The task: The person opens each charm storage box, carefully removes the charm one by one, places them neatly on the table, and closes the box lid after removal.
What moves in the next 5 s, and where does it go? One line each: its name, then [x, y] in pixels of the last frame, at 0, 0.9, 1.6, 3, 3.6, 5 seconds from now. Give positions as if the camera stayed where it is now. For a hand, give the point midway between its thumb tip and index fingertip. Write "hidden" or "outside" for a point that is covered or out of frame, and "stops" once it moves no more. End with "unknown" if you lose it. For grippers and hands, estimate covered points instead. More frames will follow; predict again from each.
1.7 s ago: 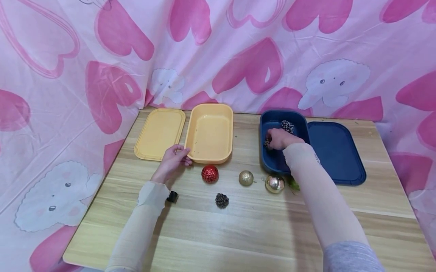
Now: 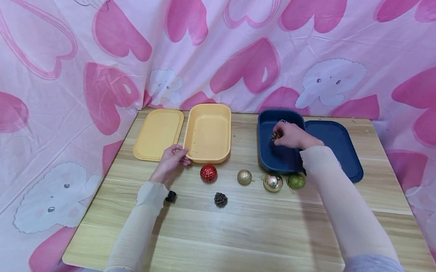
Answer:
brown pine cone: [277, 135] [279, 133] [275, 134] [268, 165] [263, 183] [253, 203]
right hand: [275, 137] [276, 135] [274, 134] [269, 167] [264, 185] [252, 204]

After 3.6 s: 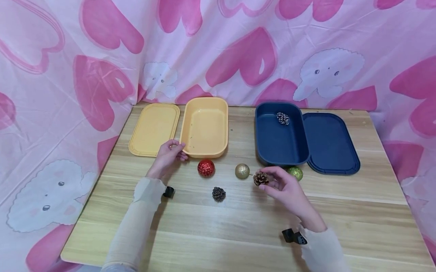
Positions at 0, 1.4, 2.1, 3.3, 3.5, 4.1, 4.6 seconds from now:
brown pine cone: [261, 178] [251, 197] stops
right hand: [262, 180] [250, 199] [248, 198] [249, 198] [250, 198] [257, 192] [293, 150]

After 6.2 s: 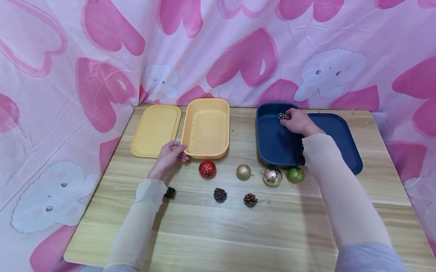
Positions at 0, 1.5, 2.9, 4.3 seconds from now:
white-tipped pine cone: [283, 116] [278, 125] [276, 131] [279, 128]
right hand: [286, 116] [282, 128] [277, 129] [280, 129]

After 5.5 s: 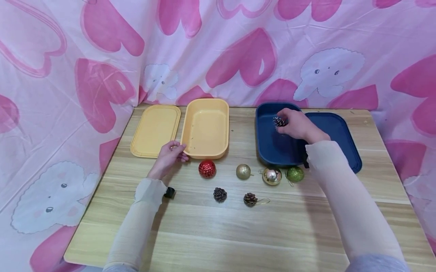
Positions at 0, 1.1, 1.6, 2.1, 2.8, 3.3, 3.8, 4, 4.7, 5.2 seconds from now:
white-tipped pine cone: [279, 122] [288, 130] [295, 145] [300, 166] [295, 189] [295, 193] [293, 196] stops
right hand: [279, 122] [288, 128] [296, 145] [301, 167] [296, 190] [295, 193] [292, 196] stops

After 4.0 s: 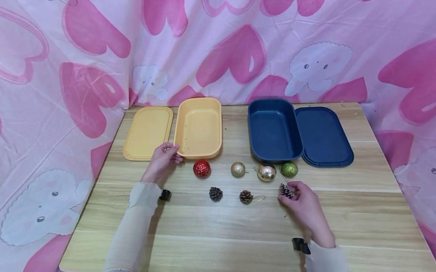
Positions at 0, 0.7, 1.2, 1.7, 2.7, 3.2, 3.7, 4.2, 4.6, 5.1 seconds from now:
left hand: [177, 148] [177, 148] [177, 148] [177, 148] [170, 146] [176, 135] [224, 139] [246, 140] [251, 143] [253, 143]
right hand: [286, 192] [285, 190] [286, 191] [286, 193] [302, 186] [338, 175] [356, 165] [353, 162] [353, 165] [353, 166]

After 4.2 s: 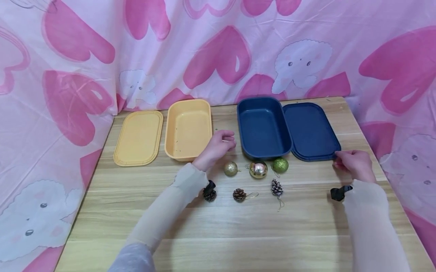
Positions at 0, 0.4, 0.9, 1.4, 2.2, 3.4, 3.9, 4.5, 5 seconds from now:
dark blue box lid: [311, 131] [311, 131] [312, 132] [313, 132] [315, 132] [317, 128] [319, 125] [324, 121] [323, 118]
left hand: [236, 139] [242, 142] stops
right hand: [340, 154] [341, 157] [340, 158] [342, 157] [339, 152] [339, 148] [340, 148] [342, 144] [340, 142]

